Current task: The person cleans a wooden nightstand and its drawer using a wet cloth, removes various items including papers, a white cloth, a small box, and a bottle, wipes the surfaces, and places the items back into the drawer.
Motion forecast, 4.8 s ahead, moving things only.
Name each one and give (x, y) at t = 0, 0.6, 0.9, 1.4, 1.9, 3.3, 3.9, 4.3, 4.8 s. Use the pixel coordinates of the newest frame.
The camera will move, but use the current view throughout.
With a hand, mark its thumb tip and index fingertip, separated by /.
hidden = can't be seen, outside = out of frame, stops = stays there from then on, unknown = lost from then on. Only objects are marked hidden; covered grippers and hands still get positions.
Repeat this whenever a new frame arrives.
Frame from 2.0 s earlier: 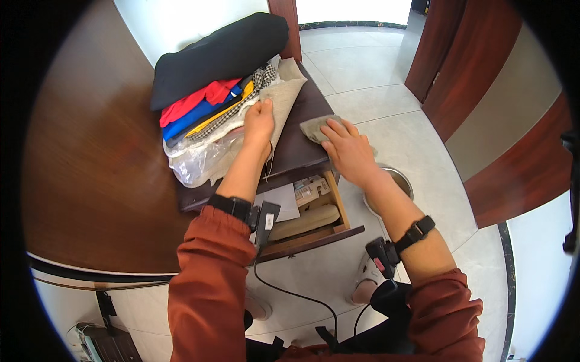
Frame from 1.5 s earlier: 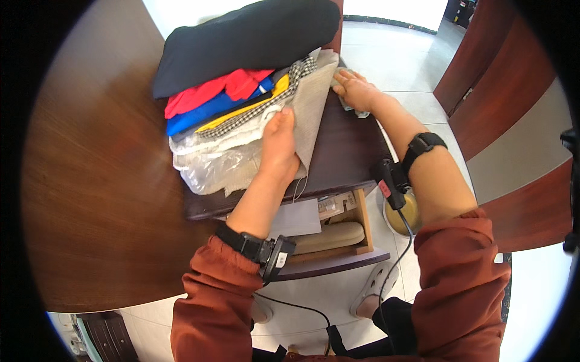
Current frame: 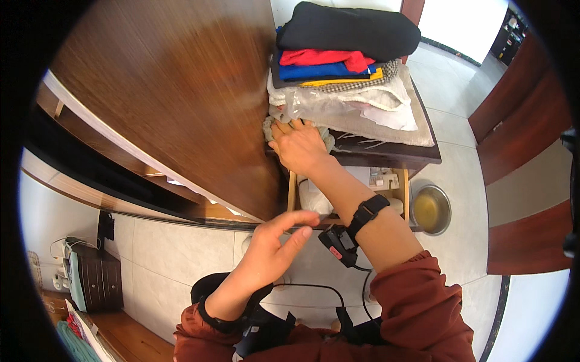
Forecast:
grey-green cleaning rag: (295, 134) (409, 185) (439, 213) (449, 215) (458, 219) (489, 256) (471, 205) (469, 189) (470, 195)
orange receipt pad with white pages: (355, 177) (355, 177) (355, 177) (353, 178) (353, 178) (356, 195) stops
left hand: (310, 233)/(317, 217) (323, 217)/(324, 205) (319, 199)/(314, 181) (336, 197)/(349, 165) (329, 181)/(345, 166) (329, 346)/(334, 346) (378, 334)/(388, 329) (393, 275)/(390, 272) (350, 226)/(354, 204)
right hand: (275, 145)/(277, 129) (414, 177)/(415, 164) (462, 198)/(454, 190) (472, 201)/(463, 194) (483, 204)/(472, 197) (506, 239)/(498, 228) (480, 187)/(469, 186) (478, 176)/(468, 173) (487, 178)/(476, 172)

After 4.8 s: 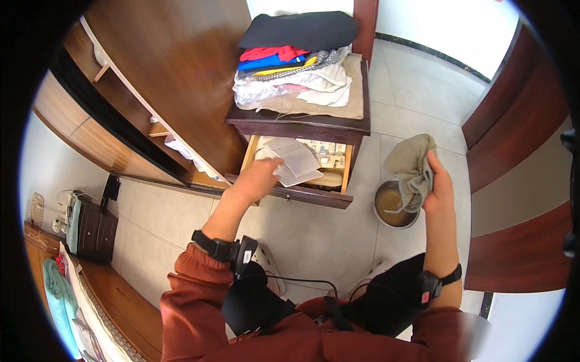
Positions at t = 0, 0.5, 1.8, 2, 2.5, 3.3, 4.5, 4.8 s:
grey-green cleaning rag: (411, 170) (383, 165) (360, 86) (341, 112) (361, 96) (395, 139) (391, 206) (391, 206)
orange receipt pad with white pages: (293, 161) (307, 172) (280, 154) (278, 156) (282, 158) (245, 156) (286, 166) (296, 167)
left hand: (278, 183)/(285, 165) (284, 179)/(297, 162) (255, 159)/(262, 153) (254, 161)/(261, 154) (257, 159)/(264, 152) (218, 163)/(224, 157) (261, 166)/(270, 160) (271, 165)/(280, 160)
right hand: (430, 151)/(420, 148) (402, 149)/(394, 146) (370, 93)/(374, 83) (342, 118)/(338, 105) (384, 92)/(386, 78) (412, 130)/(407, 124) (344, 106)/(339, 101) (345, 95)/(344, 93)

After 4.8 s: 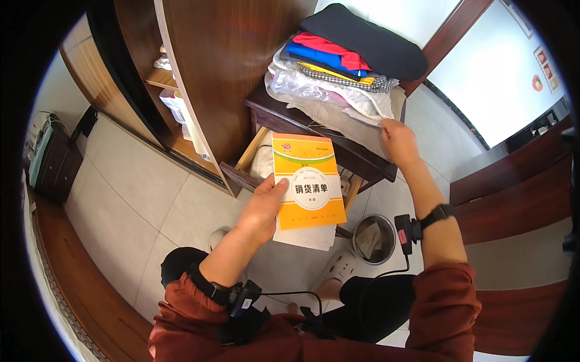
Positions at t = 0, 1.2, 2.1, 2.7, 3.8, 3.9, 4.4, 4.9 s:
orange receipt pad with white pages: (308, 186) (332, 199) (332, 187) (313, 174) hidden hidden hidden (220, 161)
small white paper slips: (364, 117) (321, 212) (316, 203) (295, 193) hidden hidden hidden (218, 194)
large printed document: hidden hidden (544, 119) (544, 119) (187, 273) (181, 264) (121, 345) hidden
left hand: (286, 179)/(295, 174) (306, 188)/(315, 183) (299, 187)/(302, 171) (292, 185)/(295, 164) (205, 263)/(187, 205) (202, 263)/(181, 205) (127, 286)/(150, 244) unknown
right hand: (384, 130)/(384, 128) (371, 171)/(358, 171) (366, 183)/(359, 173) (495, 149)/(470, 149) (308, 198)/(287, 179) (297, 195)/(277, 179) (247, 205)/(238, 191) (241, 191)/(234, 168)

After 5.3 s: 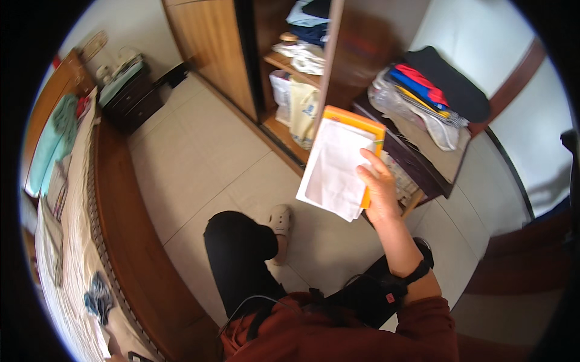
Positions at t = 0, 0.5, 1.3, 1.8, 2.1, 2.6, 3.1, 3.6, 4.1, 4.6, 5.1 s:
wooden nightstand drawer: (391, 186) (391, 186) (391, 186) (377, 179) (371, 186) (369, 182) (365, 177) (375, 184) stops
orange receipt pad with white pages: (349, 158) (437, 171) (444, 159) stops
small white paper slips: (335, 168) (425, 174) (441, 162) stops
white cloth bundle in plastic wrap: (362, 154) (362, 154) (362, 154) (362, 154) (362, 154) (362, 154) (351, 161) (366, 175) (352, 187) (312, 163) (316, 160)
packaged toothbrushes: hidden (391, 179) (391, 179) (391, 179) (391, 179) (391, 179) (391, 179) (380, 183) (372, 186) (366, 188) (365, 189)
left hand: (141, 321)/(138, 323) (184, 153)/(173, 130) (359, 215)/(373, 199) (350, 198)/(353, 192) (340, 205)/(344, 205) (346, 214)/(354, 203) (332, 193)/(338, 178) (360, 165)/(363, 167) (345, 167)/(347, 175) (305, 147)/(305, 153) (309, 144)/(307, 151)
right hand: (357, 170)/(358, 153) (439, 185)/(449, 172) (445, 168)/(457, 166) (377, 226)/(383, 220) (368, 237)/(372, 230) (377, 205)/(381, 200) (355, 170)/(356, 171) (381, 199)/(391, 180) (382, 195)/(382, 188) (383, 201)/(387, 192) (377, 208)/(383, 197)

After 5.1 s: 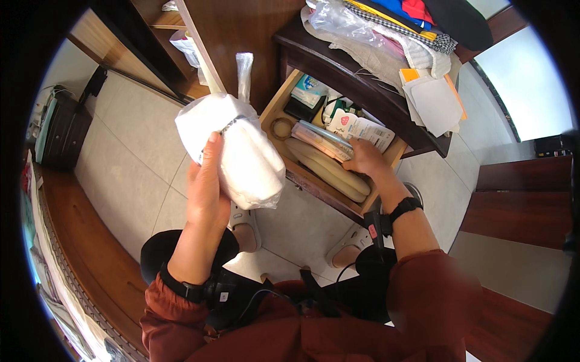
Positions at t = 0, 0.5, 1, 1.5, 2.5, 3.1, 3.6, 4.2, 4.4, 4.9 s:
white cloth bundle in plastic wrap: (232, 149) (273, 168) (266, 209) (247, 214) (205, 179) (204, 173) stops
packaged toothbrushes: (326, 142) (341, 133) (280, 186) (280, 243) (206, 193) (194, 205) stops
cream shoe insoles: (328, 168) (328, 168) (328, 168) (328, 168) (340, 143) (320, 149) (232, 176) (191, 183) (180, 168) (180, 168)
black flashlight: hidden hidden hidden hidden (326, 172) hidden hidden (198, 199) (199, 196) (195, 194)
left hand: (212, 131)/(224, 133) (251, 147)/(275, 141) (229, 191)/(274, 160) (224, 194)/(259, 185) (199, 181)/(185, 191) (214, 145)/(209, 139) (250, 184)/(256, 170) (201, 186)/(203, 192) (201, 185)/(200, 192) (236, 156)/(238, 147)
right hand: (347, 165)/(352, 147) (348, 164)/(339, 149) (298, 185)/(278, 186) (270, 209)/(273, 209) (358, 164)/(356, 155) (337, 171)/(340, 148) (289, 203)/(287, 154) (351, 182)/(355, 175) (352, 181)/(350, 178) (353, 185)/(351, 180)

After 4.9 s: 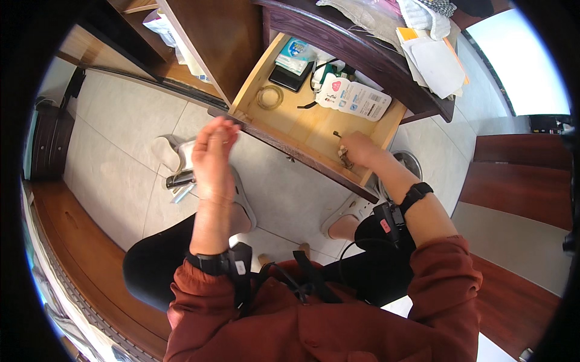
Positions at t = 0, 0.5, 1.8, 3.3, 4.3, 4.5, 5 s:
white and blue carded package: (353, 97) (346, 95) (184, 166) (162, 162) stops
tangle of tan string: (346, 157) (331, 139) (331, 139) (331, 139) (331, 139) hidden hidden
teal packet and black wallet: (293, 63) (293, 63) (293, 63) (304, 73) (212, 147) (180, 169) (245, 181)
white plastic bag with black cord: hidden hidden (363, 84) (363, 84) (390, 97) (380, 88) (324, 110)
left hand: (218, 131)/(220, 120) (291, 130)/(298, 124) (183, 167)/(194, 172) (242, 109)/(238, 98) (193, 140)/(194, 132) (172, 160)/(167, 159) (248, 173)/(238, 170)
right hand: (348, 155)/(346, 149) (357, 108)/(355, 87) (320, 179)/(320, 154) (310, 76)/(311, 82) (372, 131)/(379, 124) (377, 113)/(388, 115) (348, 122)/(352, 90)

